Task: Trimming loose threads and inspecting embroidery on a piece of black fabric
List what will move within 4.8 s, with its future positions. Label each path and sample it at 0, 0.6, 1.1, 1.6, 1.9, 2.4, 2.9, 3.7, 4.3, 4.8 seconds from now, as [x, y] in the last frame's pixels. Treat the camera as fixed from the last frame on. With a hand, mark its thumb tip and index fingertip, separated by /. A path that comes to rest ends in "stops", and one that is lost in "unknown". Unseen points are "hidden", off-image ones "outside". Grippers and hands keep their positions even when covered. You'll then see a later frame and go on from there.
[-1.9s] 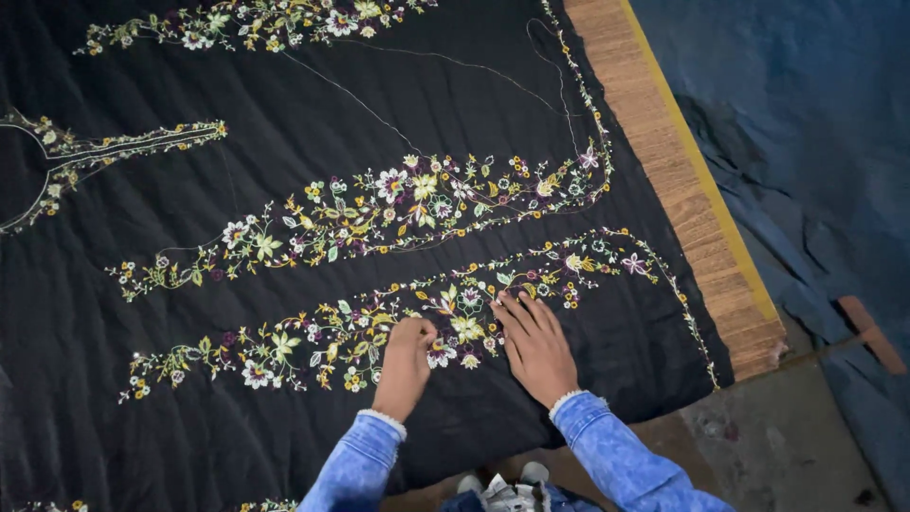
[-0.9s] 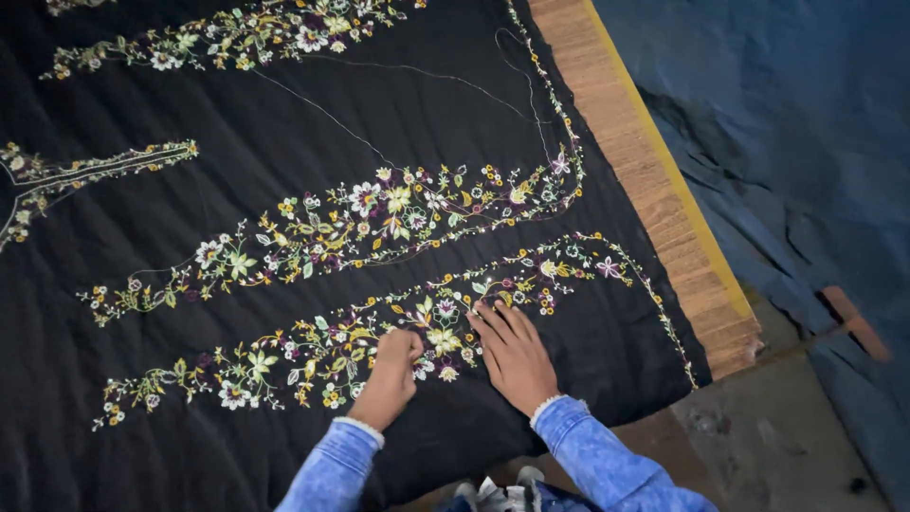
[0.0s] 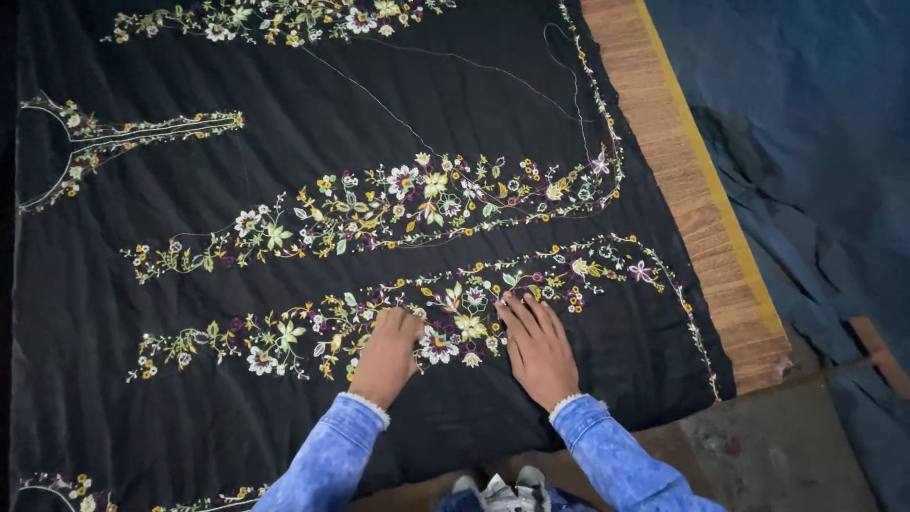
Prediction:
left hand: [413, 344]/[417, 334] [434, 331]/[432, 327] [444, 340]/[444, 334] [364, 351]/[363, 352] [206, 382]/[217, 384] outside outside [52, 423]/[52, 390] [429, 338]/[436, 326] [435, 315]/[422, 305]
right hand: [511, 333]/[496, 303] [508, 333]/[493, 303] [508, 334]/[493, 304] [504, 332]/[492, 304] [441, 359]/[424, 331] [358, 399]/[340, 376] [355, 400]/[337, 377] [356, 401]/[339, 376] [498, 346]/[494, 324] [511, 355]/[506, 325]

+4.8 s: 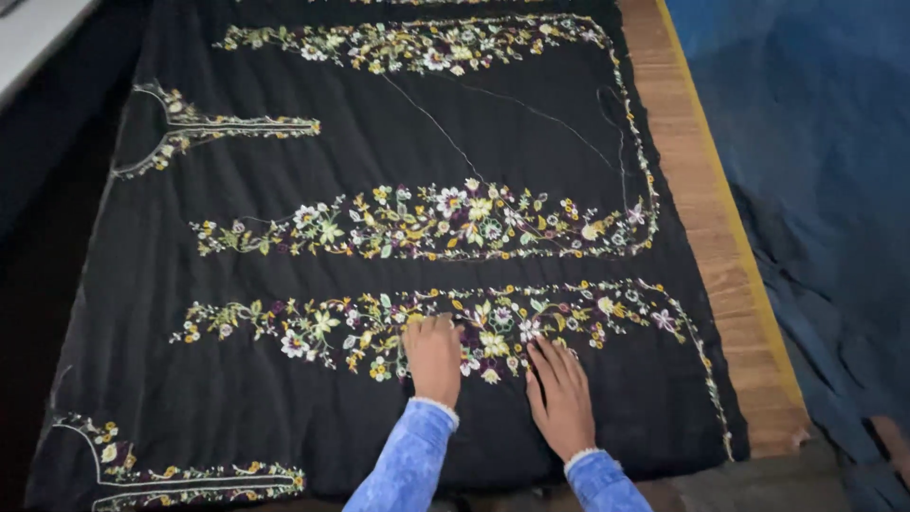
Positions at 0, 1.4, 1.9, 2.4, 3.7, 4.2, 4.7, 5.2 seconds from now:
left hand: [460, 328]/[449, 317] [569, 340]/[572, 337] [599, 358]/[604, 360] [582, 330]/[584, 325] [552, 338]/[542, 338] [545, 333]/[541, 332] [545, 358]/[543, 359] [535, 348]/[543, 357]
right hand: [530, 376]/[528, 347] [633, 372]/[629, 347] [641, 381]/[635, 351] stops

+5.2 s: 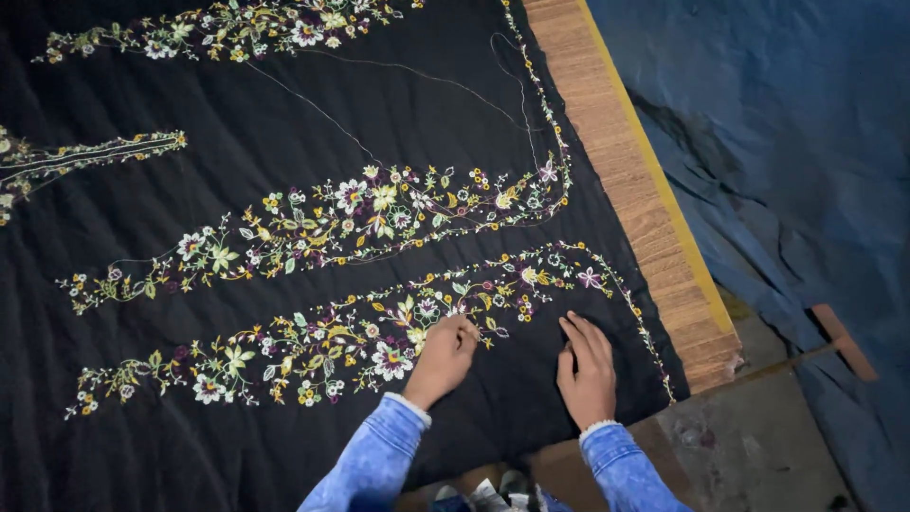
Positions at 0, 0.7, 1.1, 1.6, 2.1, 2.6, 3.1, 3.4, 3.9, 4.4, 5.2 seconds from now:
left hand: [468, 334]/[478, 340] [420, 327]/[422, 333] [348, 331]/[352, 326] [378, 370]/[381, 362] [367, 333]/[373, 328] [371, 336]/[366, 344] [262, 306]/[261, 316] [359, 308]/[351, 308] [382, 305]/[379, 303] [367, 307]/[371, 312] [382, 301]/[375, 296]
right hand: [572, 347]/[562, 322] [571, 348]/[560, 319] [571, 346]/[562, 318] [431, 361]/[421, 333] [426, 360]/[416, 333] [377, 345]/[365, 315] [386, 346]/[370, 313] [387, 347]/[372, 314] [389, 351]/[379, 319] [389, 352]/[380, 317] [383, 346]/[374, 316]

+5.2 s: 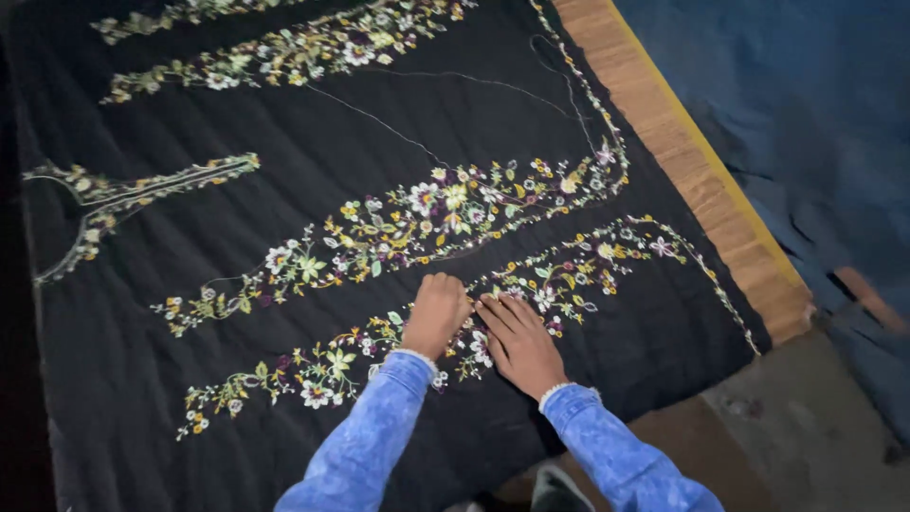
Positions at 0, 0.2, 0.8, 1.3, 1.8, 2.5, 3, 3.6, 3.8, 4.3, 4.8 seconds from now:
left hand: [467, 294]/[459, 291] [441, 276]/[437, 281] [482, 284]/[485, 284] [513, 269]/[510, 266] [513, 275]/[515, 273] [533, 269]/[519, 275] [442, 268]/[440, 266] [481, 290]/[487, 282] [464, 279]/[466, 282] [393, 321]/[400, 318] [132, 502]/[131, 497]
right hand: [487, 332]/[474, 305] [490, 330]/[475, 303] [523, 314]/[509, 296] [549, 276]/[535, 255] [551, 274]/[537, 254] [553, 273]/[540, 254] [557, 271]/[545, 251] [556, 271]/[545, 250] [556, 272]/[546, 250] [523, 293]/[513, 275] [331, 425]/[324, 407]

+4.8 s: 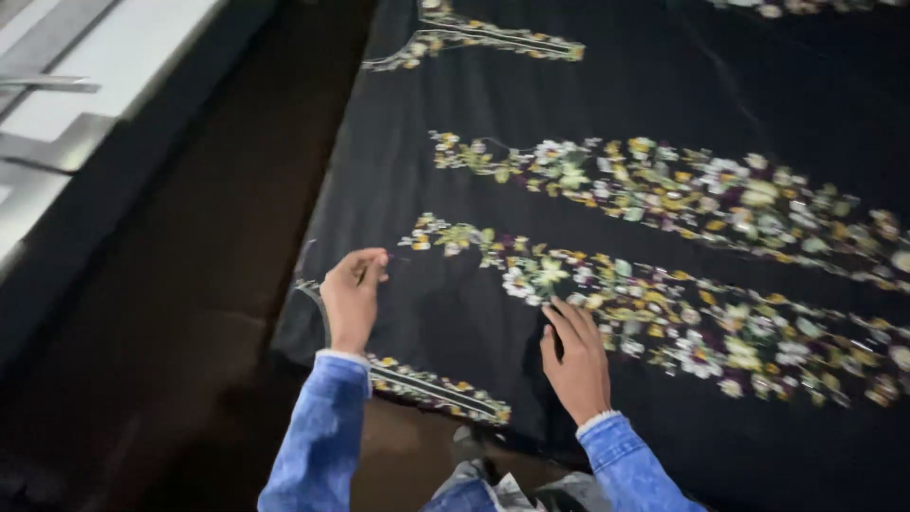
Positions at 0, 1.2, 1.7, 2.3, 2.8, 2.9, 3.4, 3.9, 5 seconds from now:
black floral embroidered fabric: [697, 179] [697, 179] [697, 179] [697, 179] [697, 193] [690, 193] [672, 191] [673, 180] [673, 180]
left hand: [384, 258]/[385, 255] [503, 251]/[479, 214] [492, 281]/[467, 233] [498, 254]/[478, 231] [498, 243]/[495, 247] [508, 250]/[508, 251] [504, 225]/[494, 213] [588, 202]/[562, 172] outside
right hand: [547, 327]/[547, 309] [652, 304]/[671, 283] [628, 333]/[662, 305] [730, 331]/[746, 317] [775, 380]/[791, 357] [773, 382]/[800, 354] [782, 321]/[782, 322] [764, 269]/[792, 254] outside

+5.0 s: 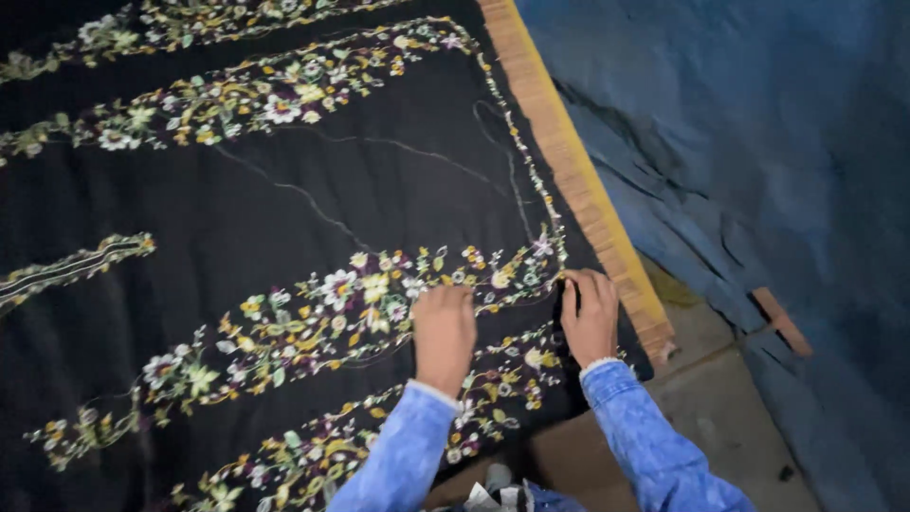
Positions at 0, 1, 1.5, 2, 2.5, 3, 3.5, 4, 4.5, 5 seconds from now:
left hand: [467, 300]/[471, 295] [554, 229]/[561, 234] [546, 224]/[558, 230] [549, 234]/[554, 241] [547, 236]/[553, 246] [535, 230]/[546, 232] [542, 239]/[557, 239] [541, 247]/[544, 251] [558, 237]/[552, 222] [566, 220]/[568, 219]
right hand: [567, 284]/[564, 275] [572, 220]/[548, 200] [566, 227]/[553, 212] [564, 221]/[555, 215] [566, 208]/[556, 208] [558, 231]/[550, 217] [573, 242]/[558, 213] [583, 244]/[567, 211] [577, 243]/[559, 216] [576, 245]/[561, 225]

